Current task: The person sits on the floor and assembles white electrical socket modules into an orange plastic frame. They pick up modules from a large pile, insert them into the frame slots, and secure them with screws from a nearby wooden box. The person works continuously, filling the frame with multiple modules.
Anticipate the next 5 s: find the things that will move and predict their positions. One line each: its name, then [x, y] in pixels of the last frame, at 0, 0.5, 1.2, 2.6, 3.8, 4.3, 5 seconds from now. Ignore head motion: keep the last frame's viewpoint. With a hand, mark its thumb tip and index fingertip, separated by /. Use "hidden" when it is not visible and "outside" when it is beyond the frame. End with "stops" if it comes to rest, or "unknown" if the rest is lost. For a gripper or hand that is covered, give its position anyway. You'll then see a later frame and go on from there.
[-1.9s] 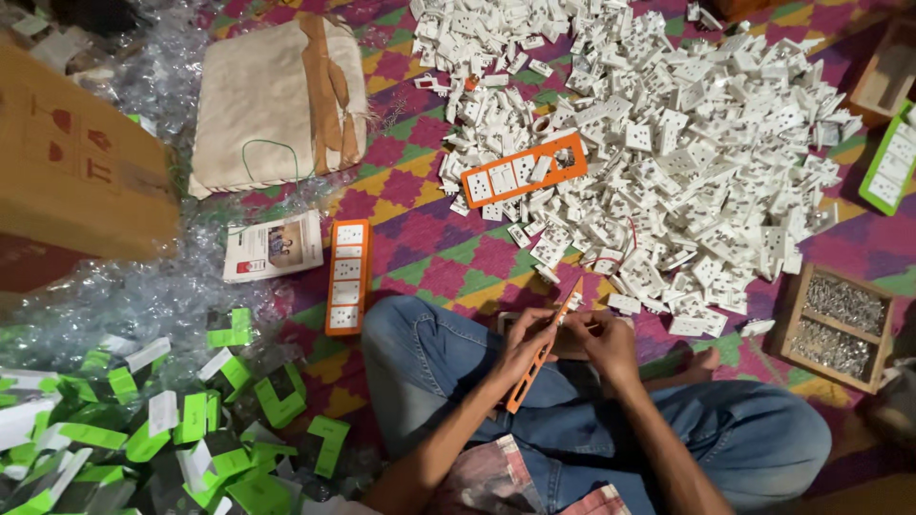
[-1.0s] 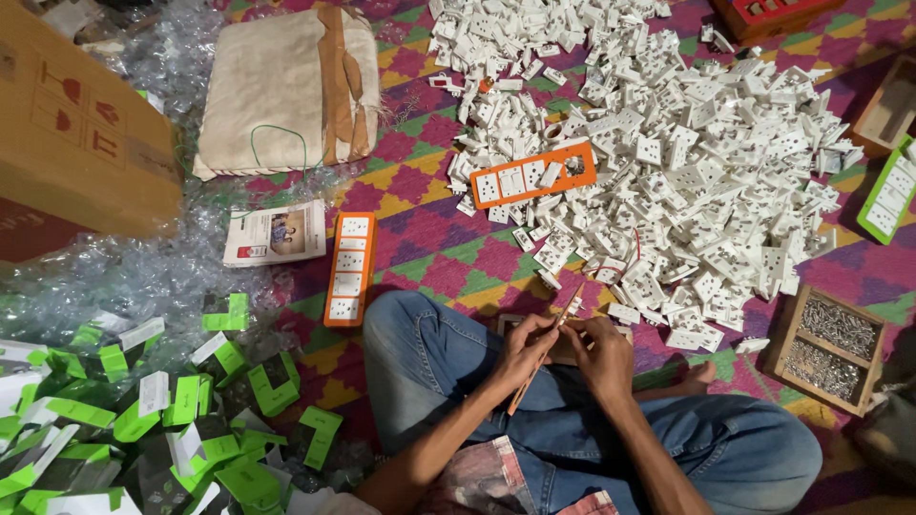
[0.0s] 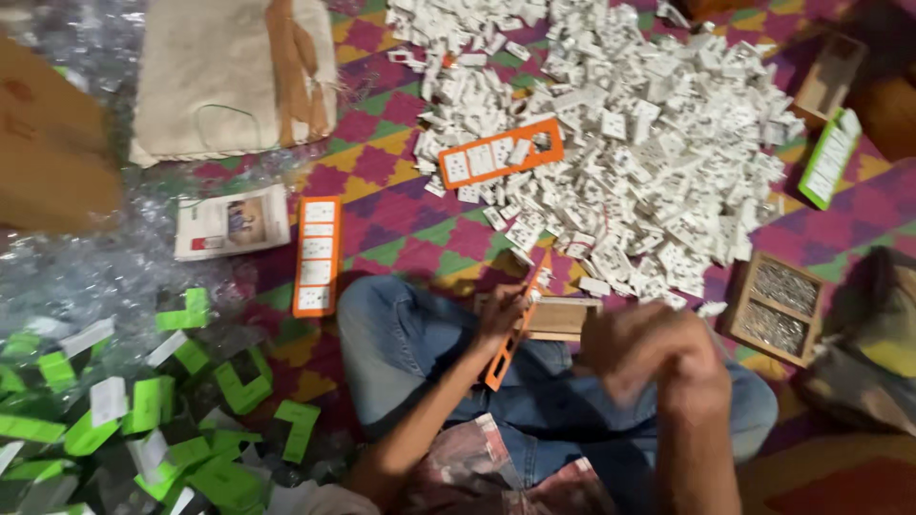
orange plastic socket frame with open slots: [518, 325] [528, 333] [525, 330] [522, 346] [528, 335] stops
left hand: [523, 300]/[523, 291] [534, 305]/[534, 299] [531, 309]/[528, 301] [522, 309]/[518, 287] [531, 317]/[535, 312] stops
right hand: [691, 370]/[617, 379] [521, 266]/[573, 146] [566, 299]/[608, 297] [451, 251]/[439, 205] [549, 306]/[552, 304] stops

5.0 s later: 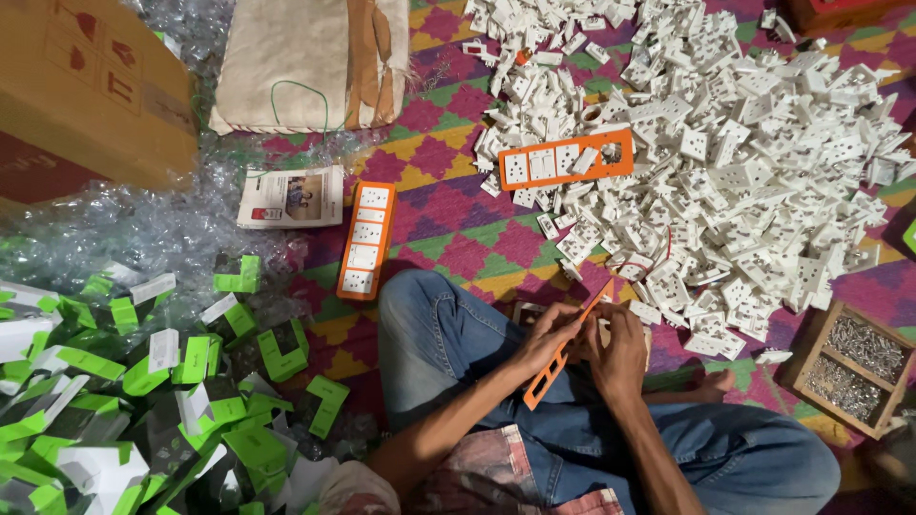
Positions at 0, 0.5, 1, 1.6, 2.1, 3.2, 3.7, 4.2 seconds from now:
orange plastic socket frame with open slots: [567, 345] [557, 342] [571, 333] [582, 351] [582, 347] [581, 352] [580, 356] [586, 334]
right hand: [590, 321]/[598, 315] [593, 328]/[630, 275] [631, 331]/[638, 305] [849, 314]/[851, 318] [861, 386]/[868, 386] [843, 387]/[858, 389] [870, 362]/[895, 380] [708, 330]/[709, 326]

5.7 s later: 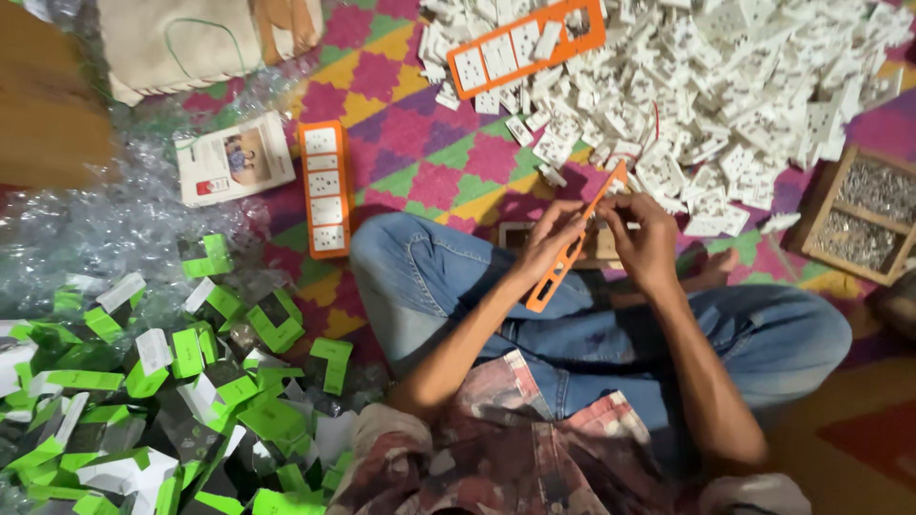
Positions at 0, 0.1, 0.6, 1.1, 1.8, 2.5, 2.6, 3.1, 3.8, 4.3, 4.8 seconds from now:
orange plastic socket frame with open slots: [577, 237] [576, 237] [577, 222] [514, 182] [513, 170] [518, 167] [518, 171] [529, 214] [563, 253] [572, 256] [577, 261]
left hand: [579, 223]/[582, 211] [578, 223]/[582, 210] [563, 204]/[574, 194] [491, 170]/[497, 155] [495, 163]/[496, 150] [502, 161]/[504, 148] [502, 163]/[503, 151] [517, 196]/[519, 186] [571, 223]/[573, 212] [571, 220]/[578, 212] [579, 225]/[587, 217]
right hand: [603, 209]/[607, 203] [601, 210]/[605, 204] [656, 194]/[658, 190] [624, 226]/[626, 215] [629, 232]/[628, 221] [627, 210]/[635, 207] [626, 214]/[634, 206] [618, 223]/[625, 223] [598, 215]/[600, 217] [598, 219]/[603, 213] [605, 224]/[608, 212]

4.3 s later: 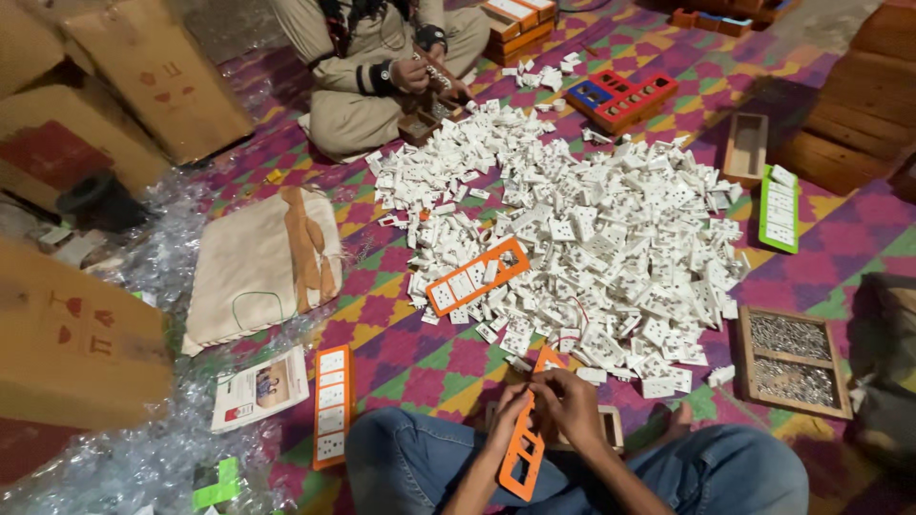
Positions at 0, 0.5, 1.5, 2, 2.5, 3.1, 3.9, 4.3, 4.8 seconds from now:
right hand: [536, 385]/[540, 380] [542, 388]/[542, 378] [542, 389]/[541, 381] [545, 390]/[543, 381] [544, 391]/[539, 378] [539, 374]/[553, 364] [528, 383]/[546, 354] [538, 378]/[551, 352] [531, 388]/[543, 358]

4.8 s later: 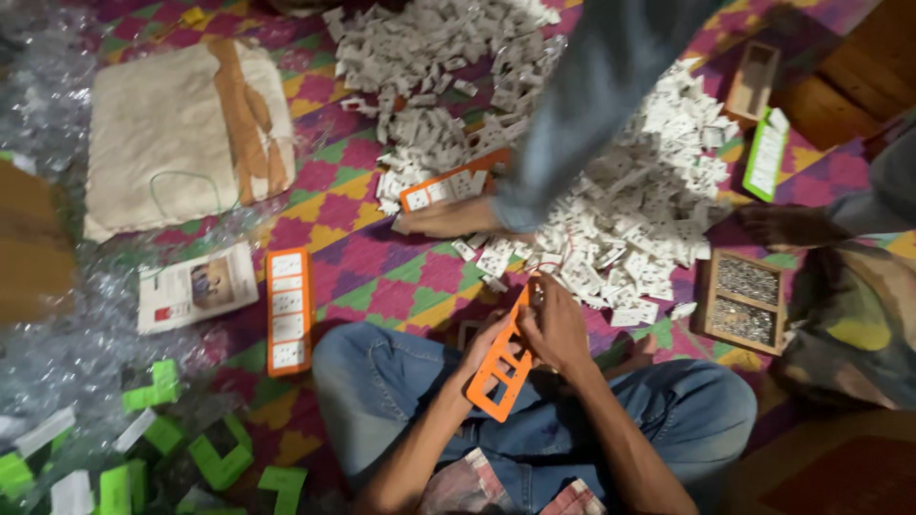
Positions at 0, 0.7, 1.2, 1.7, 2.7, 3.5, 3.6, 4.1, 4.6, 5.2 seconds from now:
orange plastic socket frame with open slots: [508, 353] [508, 342] [509, 330] [508, 326] [511, 330] [519, 345] stops
right hand: [522, 308]/[537, 277] [537, 293]/[544, 279] [524, 314]/[525, 296] [520, 319]/[523, 293] [518, 316]/[533, 294] [534, 304]/[540, 276] [533, 309]/[538, 277] [536, 301]/[543, 274] [532, 310]/[538, 272] [535, 300]/[542, 274]

